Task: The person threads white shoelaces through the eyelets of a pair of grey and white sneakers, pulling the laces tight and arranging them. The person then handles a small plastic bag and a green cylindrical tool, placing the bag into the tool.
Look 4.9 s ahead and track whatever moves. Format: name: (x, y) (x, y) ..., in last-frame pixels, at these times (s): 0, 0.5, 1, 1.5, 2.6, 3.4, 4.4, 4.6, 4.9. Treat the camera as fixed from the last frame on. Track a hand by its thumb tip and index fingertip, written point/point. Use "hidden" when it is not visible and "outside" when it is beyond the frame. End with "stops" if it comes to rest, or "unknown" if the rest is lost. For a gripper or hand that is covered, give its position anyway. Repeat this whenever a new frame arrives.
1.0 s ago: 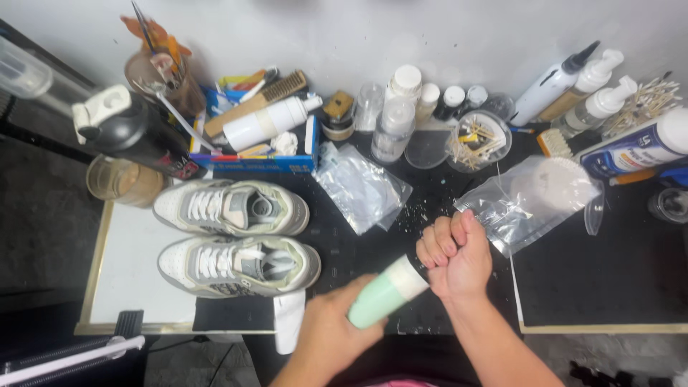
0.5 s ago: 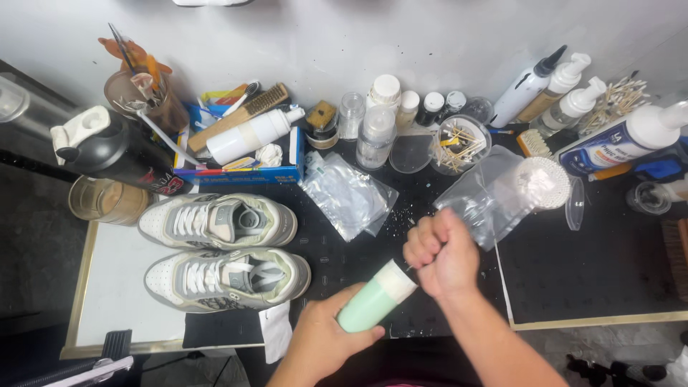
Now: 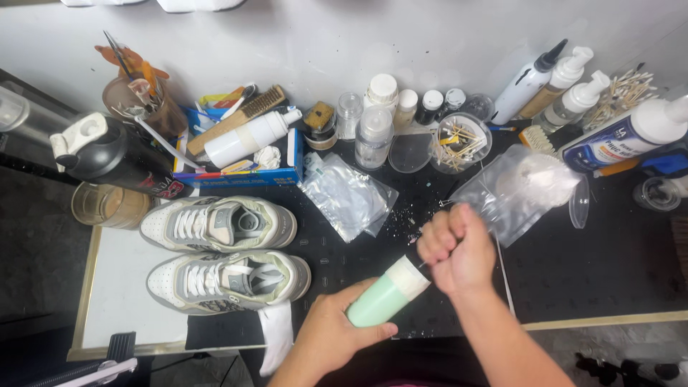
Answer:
mint green hand air pump: (389, 292) (387, 285) (385, 283) (391, 276) (404, 277) (382, 283) (344, 284) (372, 254) (422, 202)
clear inflatable plastic bag: (511, 196) (497, 197) (494, 195) (501, 193) (505, 197) (454, 196) (554, 172) (545, 173) (509, 177)
left hand: (394, 331)/(383, 280) (390, 321)/(380, 271) (389, 321)/(376, 273) (395, 312)/(385, 265) (404, 313)/(393, 272) (418, 283)/(400, 235) (406, 249)/(395, 225) (442, 253)/(450, 234) (478, 254)/(494, 246)
right hand: (468, 203)/(463, 233) (460, 202)/(457, 229) (454, 201)/(449, 229) (466, 195)/(459, 224) (475, 206)/(465, 233) (429, 215)/(414, 233) (559, 190)/(552, 162) (559, 206)/(543, 175) (525, 217)/(526, 191)

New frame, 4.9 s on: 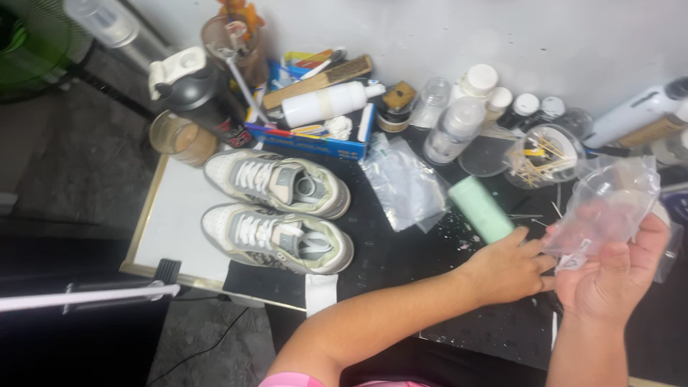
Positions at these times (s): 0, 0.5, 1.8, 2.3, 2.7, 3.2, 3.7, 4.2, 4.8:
clear inflatable plastic bag: (604, 210) (553, 194) (368, 196) (312, 194) (316, 195) (362, 205) hidden hidden hidden
grey and white sneaker: (277, 183) (277, 183) (279, 190) (275, 190) (277, 189) (317, 198) (329, 200) (335, 199) (339, 200)
left hand: (538, 282)/(556, 278) (427, 275)/(415, 271) (239, 140)/(244, 155) (294, 184)/(272, 175) (304, 193)/(282, 187) (351, 202)/(338, 201) (355, 200)/(344, 201) (280, 168)/(281, 176) (269, 191)/(278, 171)
right hand: (616, 256)/(618, 228) (589, 221)/(586, 209) (370, 226)/(391, 178) (312, 212)/(321, 171) (318, 212)/(323, 174) (364, 230)/(376, 208) (362, 256)/(358, 226) (344, 200)/(334, 194) (345, 196)/(339, 183)

